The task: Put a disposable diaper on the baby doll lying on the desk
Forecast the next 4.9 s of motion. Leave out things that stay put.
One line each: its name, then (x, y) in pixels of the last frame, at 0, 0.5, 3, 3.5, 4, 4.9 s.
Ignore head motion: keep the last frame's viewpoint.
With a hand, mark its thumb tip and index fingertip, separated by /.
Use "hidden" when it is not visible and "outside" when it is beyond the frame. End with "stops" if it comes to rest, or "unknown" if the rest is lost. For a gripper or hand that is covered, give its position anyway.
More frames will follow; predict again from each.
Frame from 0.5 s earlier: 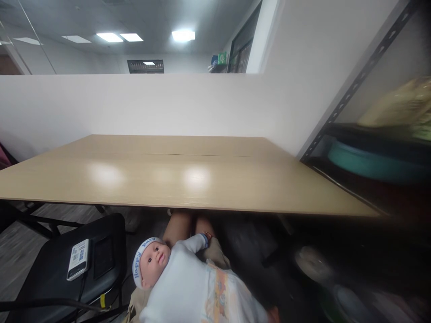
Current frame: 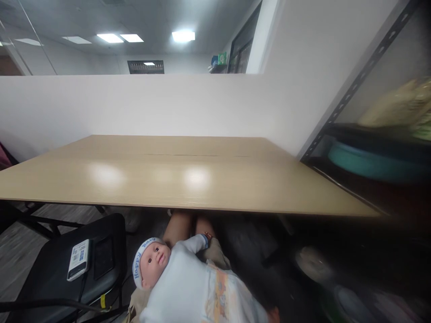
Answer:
baby doll in white onesie: (197, 293) (197, 293) (186, 283) (173, 299) (167, 301) (158, 302)
white disposable diaper: (229, 298) hidden hidden hidden hidden (206, 254)

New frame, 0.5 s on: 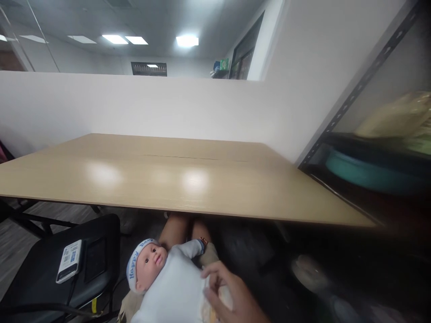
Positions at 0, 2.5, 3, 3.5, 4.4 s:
baby doll in white onesie: (189, 296) (180, 288) (166, 304) (160, 306) (151, 307)

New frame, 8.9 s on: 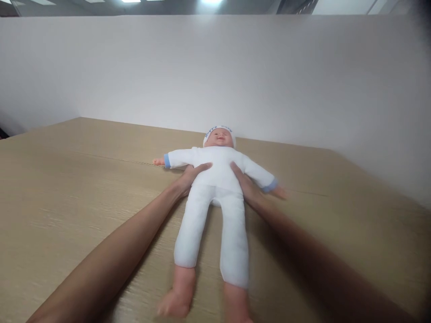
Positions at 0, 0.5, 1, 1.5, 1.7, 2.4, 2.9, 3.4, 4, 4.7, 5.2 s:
left hand: (213, 163)/(212, 159) (210, 162)/(210, 162) (211, 162)/(211, 163) (211, 162)/(210, 162) (211, 162)/(209, 162) (209, 160)/(212, 159) (209, 162)/(209, 161) (209, 162)/(208, 161) (209, 162)/(208, 161) (209, 162)/(209, 161) (206, 165)/(206, 165)

